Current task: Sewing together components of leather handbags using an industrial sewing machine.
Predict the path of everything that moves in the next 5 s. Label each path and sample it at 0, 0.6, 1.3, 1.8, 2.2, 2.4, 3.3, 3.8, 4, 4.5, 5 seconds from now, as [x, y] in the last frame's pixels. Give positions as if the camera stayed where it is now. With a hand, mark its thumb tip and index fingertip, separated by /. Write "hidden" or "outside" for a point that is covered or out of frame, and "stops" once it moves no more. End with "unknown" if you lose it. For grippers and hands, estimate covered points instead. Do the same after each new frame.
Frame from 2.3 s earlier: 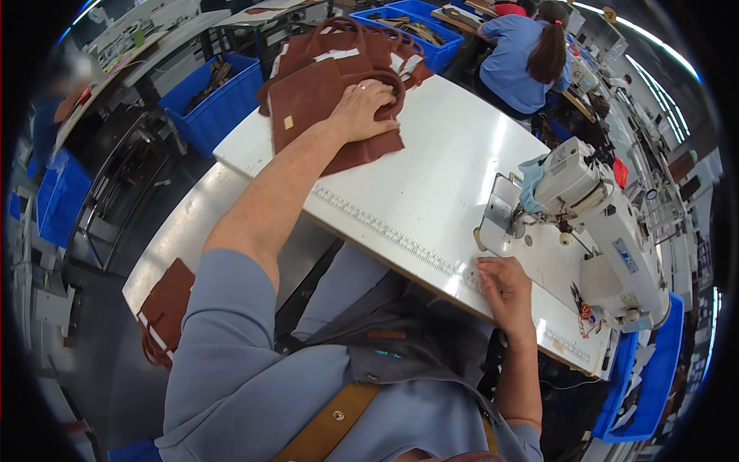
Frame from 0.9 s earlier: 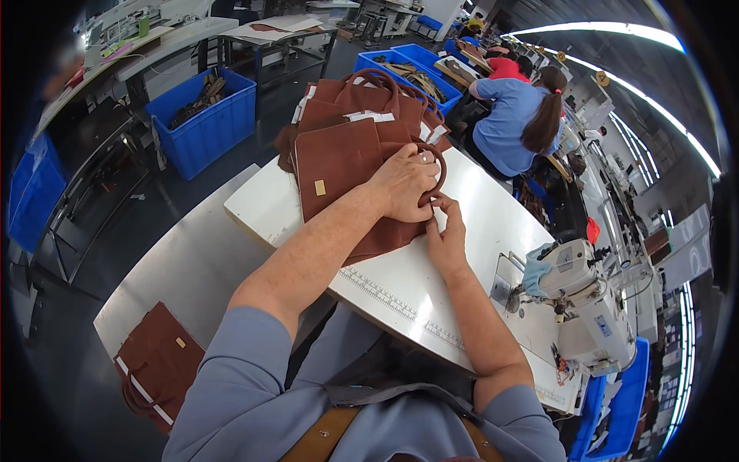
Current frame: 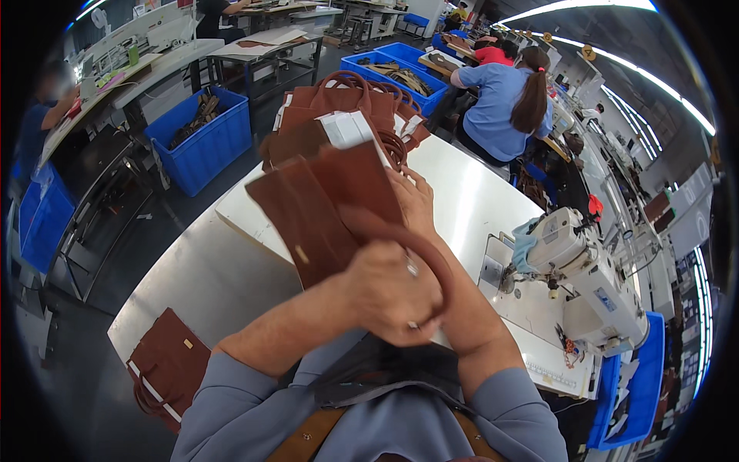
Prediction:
brown leather handbag piece with handle and lining: [335, 219] [400, 305] [433, 348] [455, 368] [480, 379] [466, 396] [461, 365] [459, 363] [459, 365] [474, 370] [488, 392]
left hand: [433, 311]/[421, 300] [440, 393]/[437, 381] [486, 334]/[488, 316] [470, 354]/[464, 340] [505, 350]/[518, 336] [494, 363]/[500, 344] [479, 327]/[483, 320] [475, 330]/[470, 320] [474, 334]/[464, 324] [488, 348]/[476, 340] [500, 374]/[491, 364]
right hand: [386, 194]/[380, 179] [469, 283]/[449, 277] [477, 323]/[477, 306] [496, 337]/[499, 330] [513, 351]/[517, 343] [510, 369]/[517, 362] [641, 288]/[633, 282] [492, 334]/[496, 332] [491, 338]/[493, 340] [507, 349]/[510, 351] [522, 375]/[526, 377]

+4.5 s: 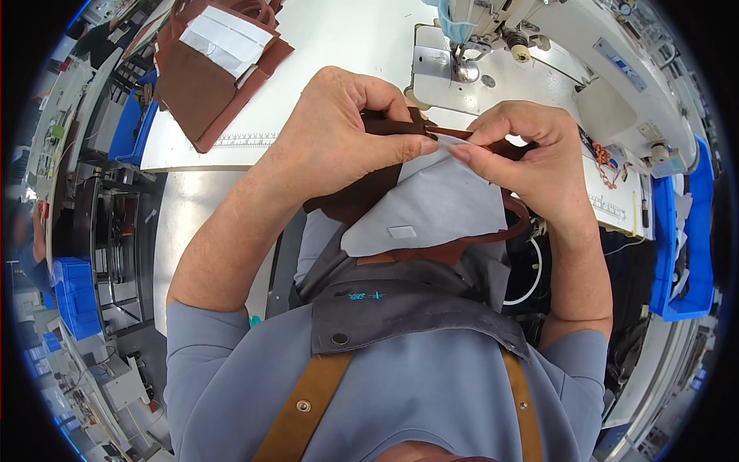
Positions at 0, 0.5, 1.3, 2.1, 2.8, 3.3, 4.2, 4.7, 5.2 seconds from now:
brown leather handbag piece with handle and lining: [413, 196] [427, 231] [432, 171] [439, 162] [441, 158] [438, 156] [376, 75] [382, 78] [385, 71]
left hand: [426, 155]/[393, 146] [442, 193]/[398, 176] [453, 90]/[446, 74] [441, 68]/[434, 64] [445, 67]/[436, 59] [446, 63]/[436, 57] [442, 94]/[437, 60] [451, 111]/[451, 83] [444, 99]/[449, 75]
right hand: [460, 150]/[470, 153] [487, 190]/[505, 194] [474, 96]/[468, 85] [474, 89]/[462, 78] [476, 86]/[467, 78] [479, 83]/[467, 73] [456, 107]/[457, 97] [467, 103]/[463, 79] [468, 96]/[465, 76]

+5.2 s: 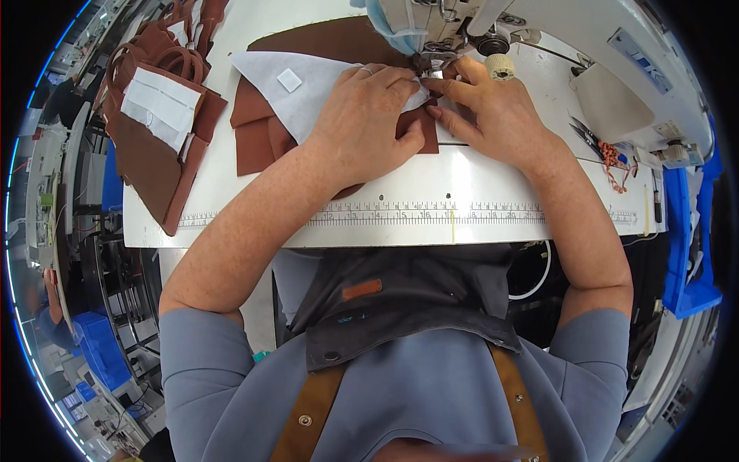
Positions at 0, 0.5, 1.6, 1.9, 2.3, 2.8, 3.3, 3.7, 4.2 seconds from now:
brown leather handbag piece with handle and lining: [333, 102] [335, 99] [332, 90] [330, 85] [333, 83] [333, 89] [327, 110] [332, 169] [338, 205]
left hand: [410, 122]/[412, 89] [414, 106]/[411, 101] [399, 94]/[409, 84] [399, 83]/[407, 79] [400, 82]/[407, 79] [403, 87]/[404, 79] [417, 98]/[409, 91] [409, 98]/[377, 93] [391, 192]/[418, 147]
right hand: [440, 111]/[434, 85] [438, 110]/[433, 92] [436, 102]/[436, 94] [448, 88]/[451, 84] [498, 53]/[483, 67] [496, 34]/[473, 63] [464, 63]/[466, 79] [452, 83]/[461, 91] [498, 121]/[491, 109]

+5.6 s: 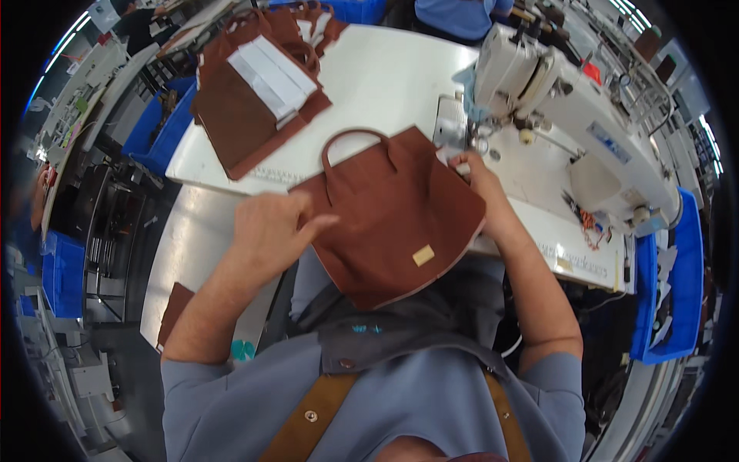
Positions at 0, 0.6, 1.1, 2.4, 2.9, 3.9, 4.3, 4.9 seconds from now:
brown leather handbag piece with handle and lining: [390, 219] [377, 226] [380, 228] [411, 233] stops
left hand: [332, 237]/[309, 215] [425, 206]/[436, 181] [385, 171]/[369, 145] [421, 192]/[425, 174] [407, 192]/[397, 189] [411, 207]/[410, 203] [412, 202]/[410, 197] [407, 198]/[405, 197]
right hand: [445, 186]/[450, 168] [442, 187]/[444, 163] [435, 189]/[442, 166] [443, 201]/[450, 192] [445, 209]/[455, 210] [439, 215]/[444, 193] [437, 213]/[436, 200] [439, 213]/[443, 201]

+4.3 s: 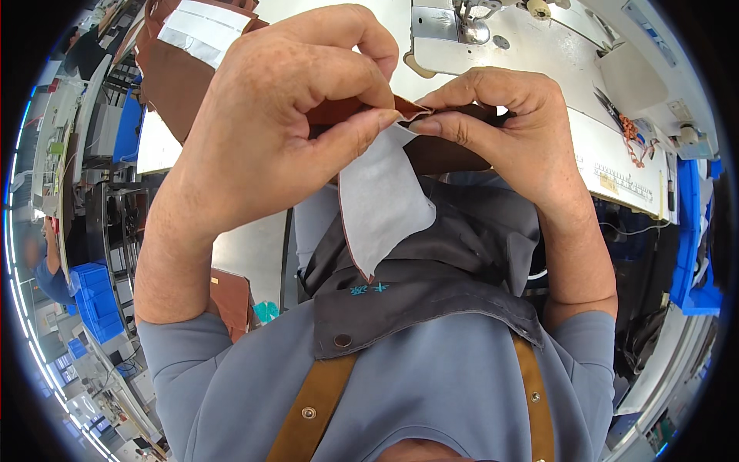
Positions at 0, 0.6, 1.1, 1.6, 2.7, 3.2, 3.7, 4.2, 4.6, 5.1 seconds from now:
brown leather handbag piece with handle and lining: [387, 165] [391, 166] [401, 171] [406, 170] [344, 201] [312, 208] [305, 211] [352, 107] [368, 103] [371, 100]
left hand: [377, 117]/[371, 111] [372, 112]/[368, 111] [384, 110]/[375, 114] [382, 109]/[373, 118] [292, 124]/[291, 116] [261, 150]/[256, 144] [265, 129]/[258, 124] [434, 60]/[437, 60] [453, 53]/[458, 42] [415, 85]/[434, 59]
right hand: [426, 125]/[422, 107] [432, 125]/[432, 107] [436, 129]/[453, 127] [439, 133]/[461, 132] [313, 136]/[324, 124] [297, 143]/[306, 128] [305, 140]/[299, 114] [436, 101]/[439, 87] [457, 116]/[449, 92] [458, 118]/[451, 90]

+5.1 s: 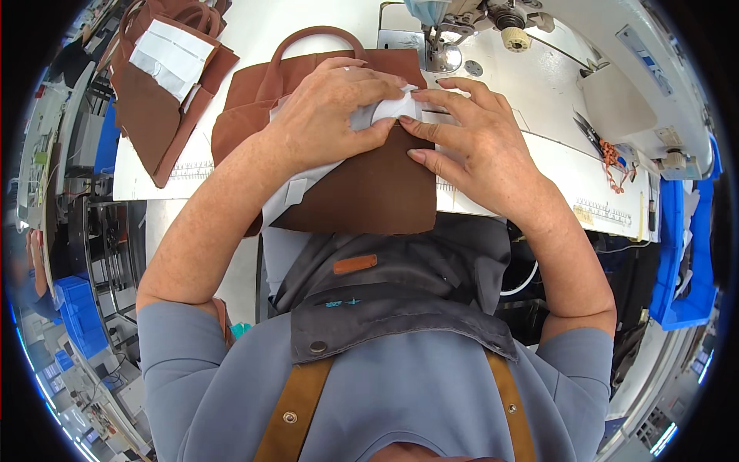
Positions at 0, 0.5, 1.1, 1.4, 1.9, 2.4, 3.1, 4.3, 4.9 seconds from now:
brown leather handbag piece with handle and lining: [331, 139] [347, 108] [351, 97] [353, 97] [357, 93] [355, 93] [356, 71] [350, 39] [367, 18]
left hand: [378, 120]/[399, 91] [402, 79]/[421, 62] [401, 68]/[420, 54] [402, 66]/[420, 51] [403, 65]/[422, 48] [419, 77]/[419, 66] [416, 53]/[415, 46] [399, 74]/[414, 57] [404, 66]/[420, 58]
right hand: [422, 156]/[414, 125] [435, 114]/[428, 89] [432, 107]/[429, 80] [436, 111]/[430, 78] [437, 104]/[439, 76] [442, 104]/[443, 84] [439, 83]/[445, 63] [449, 84]/[447, 65] [446, 86]/[443, 69]

